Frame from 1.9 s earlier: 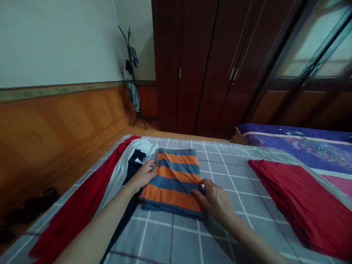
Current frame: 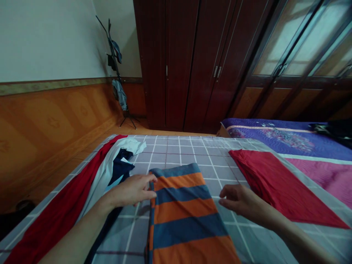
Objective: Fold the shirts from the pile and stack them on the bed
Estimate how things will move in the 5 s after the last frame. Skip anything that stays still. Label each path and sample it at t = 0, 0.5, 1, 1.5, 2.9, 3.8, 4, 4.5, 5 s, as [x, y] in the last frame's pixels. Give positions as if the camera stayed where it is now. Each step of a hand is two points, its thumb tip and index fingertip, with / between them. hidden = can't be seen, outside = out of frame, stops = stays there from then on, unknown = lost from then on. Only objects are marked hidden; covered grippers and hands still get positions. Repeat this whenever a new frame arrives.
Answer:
orange and blue striped shirt: [184, 216] [184, 211] [184, 201] [183, 202] [186, 211] [186, 211] [188, 214] [185, 217] [181, 216]
left hand: [155, 195]/[160, 187] [165, 165]/[168, 166] [163, 167]/[162, 171] [161, 170]/[157, 172] [200, 211]/[195, 183] [191, 220]/[189, 187] [174, 208]/[172, 184] [176, 210]/[172, 184] [173, 208]/[172, 184]
right hand: [222, 202]/[224, 206] [194, 167]/[193, 168] [196, 160]/[196, 164] [197, 163]/[198, 165] [193, 175]/[192, 173] [191, 173]/[192, 180] [191, 176]/[191, 181] [192, 189]/[196, 195] [199, 231]/[192, 203]

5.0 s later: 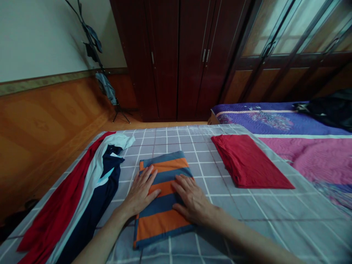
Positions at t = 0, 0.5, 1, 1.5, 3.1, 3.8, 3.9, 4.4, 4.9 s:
orange and blue striped shirt: [164, 195] [168, 194] [166, 194] [167, 194] [171, 184] [253, 155] [264, 150] [258, 161] [256, 162]
left hand: [159, 189]/[158, 171] [157, 189]/[158, 171] [184, 180]/[188, 166] [164, 161]/[164, 155] [180, 157]/[179, 156] [246, 119]/[235, 119] [264, 113]/[253, 112] [256, 178]/[255, 165] [261, 188]/[248, 182]
right hand: [177, 203]/[173, 184] [184, 199]/[184, 177] [182, 224]/[176, 190] [193, 197]/[189, 179] [201, 219]/[198, 214] [301, 180]/[288, 179] [311, 171]/[297, 170] [288, 174]/[282, 177] [294, 177]/[287, 175]

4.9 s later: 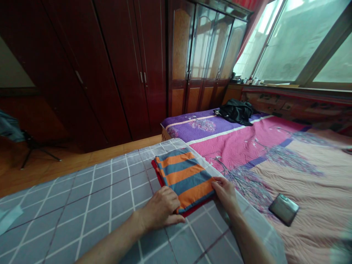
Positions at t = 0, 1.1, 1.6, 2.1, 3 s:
orange and blue striped shirt: [185, 179] [179, 177] [180, 177] [178, 177] [173, 179]
left hand: [187, 216]/[178, 212] [180, 204]/[184, 196] [180, 203]/[184, 197] [179, 203]/[184, 196] [174, 197]/[178, 189]
right hand: [213, 182]/[211, 179] [186, 147]/[188, 146] [188, 150]/[190, 150] [190, 155]/[191, 152] [152, 173]/[151, 171]

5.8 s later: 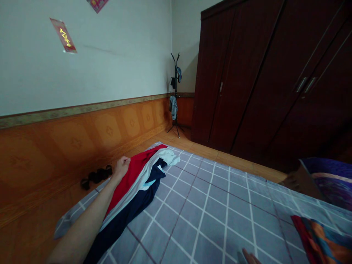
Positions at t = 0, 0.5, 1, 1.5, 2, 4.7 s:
red T-shirt with printed graphic: [129, 175] [188, 217] [200, 246] [221, 246] [218, 236] outside
left hand: [131, 158]/[132, 160] outside outside/[187, 220] [188, 259]/[201, 236] [219, 184]/[224, 185] [198, 187]/[196, 188]

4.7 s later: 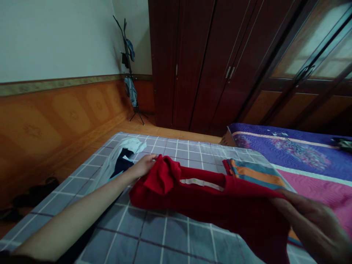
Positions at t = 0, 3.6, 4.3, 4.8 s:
red T-shirt with printed graphic: [206, 199] [182, 186] [181, 180] [181, 181]
left hand: [164, 162]/[163, 164] [169, 152]/[167, 147] [161, 143]/[163, 144] [170, 149]/[170, 146]
right hand: [264, 199]/[259, 198] [213, 169]/[212, 167] unknown

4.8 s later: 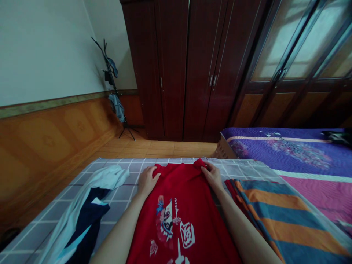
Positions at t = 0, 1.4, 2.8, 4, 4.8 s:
red T-shirt with printed graphic: [176, 220] [172, 218] [174, 216] [174, 219] [168, 226]
left hand: [158, 173]/[158, 169] [139, 161]/[136, 159] [141, 162]/[139, 162] [168, 172]/[167, 164] [110, 237]/[111, 231]
right hand: [202, 166]/[202, 163] [202, 160]/[201, 159] [207, 165]/[208, 166] [188, 177]/[189, 165] [187, 176]/[192, 165]

